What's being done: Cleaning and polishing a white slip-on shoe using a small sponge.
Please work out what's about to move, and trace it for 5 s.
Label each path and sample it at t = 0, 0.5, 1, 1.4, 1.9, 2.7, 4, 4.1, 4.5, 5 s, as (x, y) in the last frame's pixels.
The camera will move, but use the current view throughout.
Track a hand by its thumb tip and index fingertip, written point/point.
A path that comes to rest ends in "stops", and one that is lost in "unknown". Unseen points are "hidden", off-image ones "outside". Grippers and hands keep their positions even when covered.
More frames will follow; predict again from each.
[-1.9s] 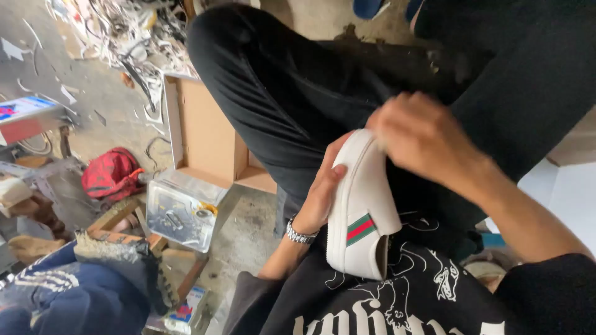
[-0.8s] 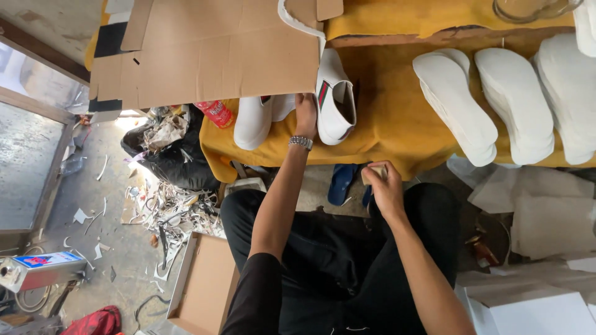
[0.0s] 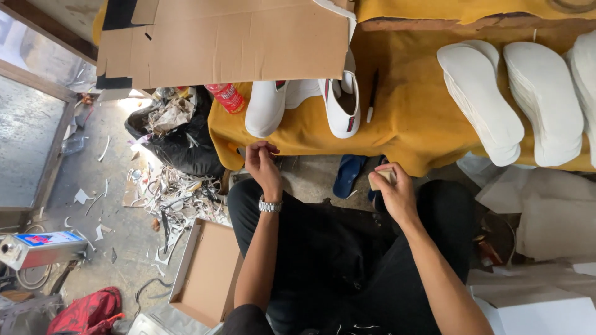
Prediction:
white slip-on shoe with green-red stripe: (266, 106) (266, 106) (266, 106) (266, 106) (259, 99) (277, 188) (354, 264) (351, 268) (354, 267) (350, 261)
small tan sponge: (383, 177) (383, 170) (351, 193) (318, 276) (368, 197) (378, 188) hidden hidden (400, 200) (342, 298)
left hand: (264, 147)/(269, 144) (280, 151)/(280, 147) (299, 152)/(303, 149) (289, 150)/(292, 147) (259, 115)/(228, 122) (245, 195)/(231, 157) (356, 220)/(373, 219) (355, 219)/(373, 220) (350, 221)/(377, 227) (349, 221)/(374, 225)
right hand: (372, 174)/(377, 170) (370, 165)/(377, 158) (359, 135)/(346, 152) (304, 261)/(284, 217) (357, 199)/(361, 191) (366, 187)/(370, 180) (342, 267)/(332, 268) (349, 241)/(347, 240) (392, 198)/(395, 197) (351, 278)/(339, 277)

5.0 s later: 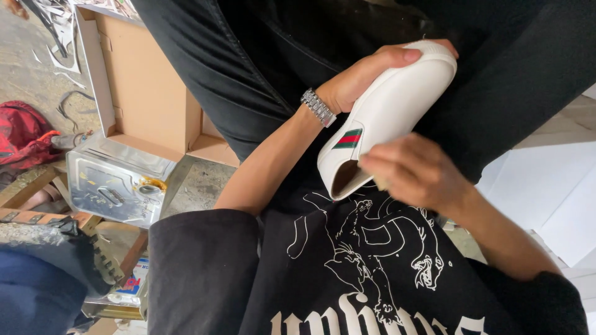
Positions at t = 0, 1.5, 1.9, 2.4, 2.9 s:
small tan sponge: (376, 177) hidden (409, 124) (409, 124) (423, 116)
right hand: (393, 150)/(374, 147) (378, 147)/(368, 146) (402, 131)/(388, 127) (403, 135)/(386, 132) (411, 126)/(393, 122)

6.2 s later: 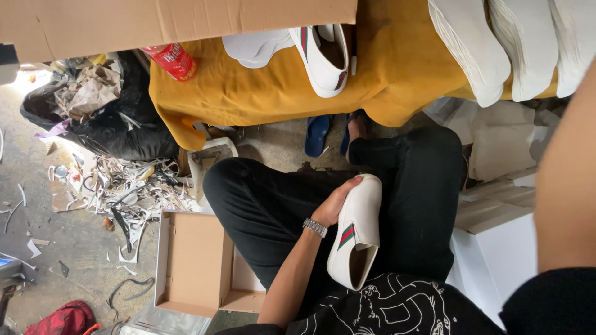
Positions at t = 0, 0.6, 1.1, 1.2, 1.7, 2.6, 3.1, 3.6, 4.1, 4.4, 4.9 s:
white slip-on shoe with green-red stripe: (357, 230) (353, 222) (360, 232) (362, 233) (362, 251) (359, 249) (343, 244) (337, 244) (343, 244) (343, 244) (350, 246)
small tan sponge: hidden (433, 197) (426, 204) (422, 193) (379, 190) (415, 220) (392, 259) (367, 248) (370, 243) (368, 251) (366, 247)
left hand: (364, 174)/(372, 183) (339, 179)/(360, 165) (340, 197)/(372, 178) (343, 196)/(368, 181) (330, 237)/(341, 227) (345, 287)/(359, 249) (349, 284)/(339, 236) (346, 267)/(333, 233) (351, 266)/(338, 229) stops
right hand: (468, 34)/(477, 15) (427, 199)/(430, 188) (428, 208)/(422, 190) (426, 198)/(421, 180) (380, 190)/(380, 181) (425, 224)/(415, 208) (376, 262)/(387, 247) (352, 248)/(357, 242) (355, 244)/(360, 240) (357, 253)/(360, 248) (353, 251)/(354, 244)

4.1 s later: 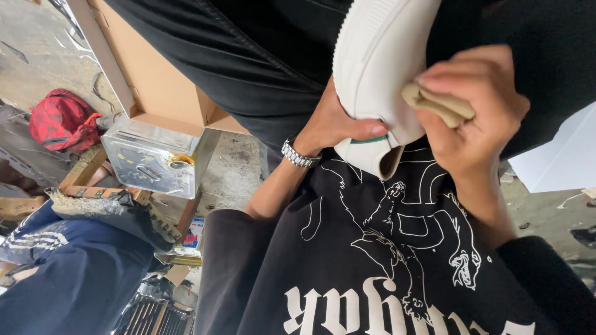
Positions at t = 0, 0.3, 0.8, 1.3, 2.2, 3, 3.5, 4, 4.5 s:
white slip-on shoe with green-red stripe: (379, 82) (377, 81) (389, 86) hidden hidden hidden hidden hidden (382, 101)
small tan sponge: (438, 104) (425, 116) (426, 114) (555, 20) (439, 131) (441, 116) (432, 126) (528, 160) (444, 144)
right hand: (405, 100)/(418, 92) (402, 116)/(412, 106) (398, 117)/(404, 101) (512, 24)/(510, 20) (406, 126)/(440, 110) (415, 107)/(443, 99) (407, 105)/(442, 96) (499, 176)/(507, 129) (398, 182)/(404, 156)

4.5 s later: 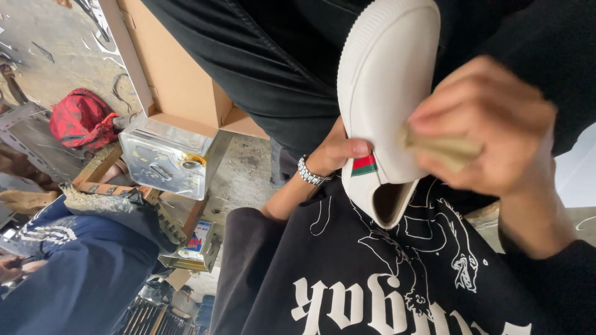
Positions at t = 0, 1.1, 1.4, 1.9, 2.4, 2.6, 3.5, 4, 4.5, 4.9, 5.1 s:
white slip-on shoe with green-red stripe: (386, 110) (389, 112) (388, 114) (391, 112) (381, 102) (369, 96) (349, 115) (312, 94) (333, 76) (353, 108) (346, 111)
small tan sponge: (441, 148) (466, 119) (416, 130) outside (430, 118) (510, 53) (406, 159) (380, 155) (386, 156) (510, 174) (425, 160)
left hand: (370, 152)/(388, 99) (341, 99)/(381, 110) (353, 101)/(378, 60) (356, 119)/(370, 55) (347, 111)/(353, 51) (345, 109)/(322, 49) (368, 157)/(381, 139) (351, 149)/(353, 126) (351, 129)/(335, 102) (345, 144)/(330, 111) (371, 162)/(373, 131)
right hand: (398, 183)/(404, 158) (427, 121)/(437, 100) (403, 109)/(407, 113) outside (398, 124)/(403, 104) (471, 62)/(483, 40) (381, 143)/(396, 129) (373, 137)/(386, 122) (377, 141)/(388, 127) (470, 163)/(487, 142) (410, 146)/(424, 124)

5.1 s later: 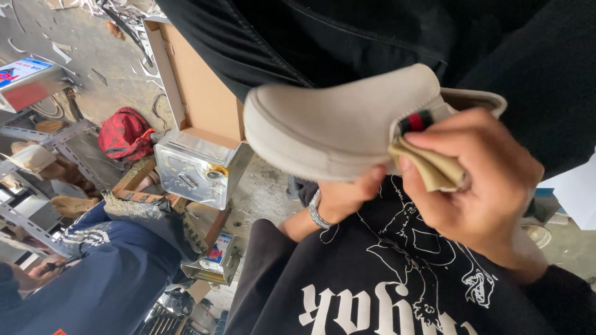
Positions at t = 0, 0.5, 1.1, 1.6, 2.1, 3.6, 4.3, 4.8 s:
white slip-on shoe with green-red stripe: (359, 124) (348, 129) (317, 110) (387, 125) (404, 128) (374, 101) (380, 113) (360, 95)
small tan sponge: (427, 164) (431, 148) (393, 160) (556, 121) (569, 74) (407, 169) (584, 9) (371, 180)
left hand: (382, 171)/(384, 142) (381, 168)/(390, 147) (369, 157)/(365, 152) (370, 152)/(348, 99) (388, 157)/(356, 87) (364, 149)/(327, 46) (349, 144)/(345, 48) (353, 130)/(315, 38)
right hand: (412, 151)/(425, 131) (392, 131)/(412, 118) (388, 143)/(403, 125) (545, 129)/(558, 95) (526, 75)/(543, 39) (386, 151)/(390, 141) (540, 14)/outside (373, 172)/(375, 163)

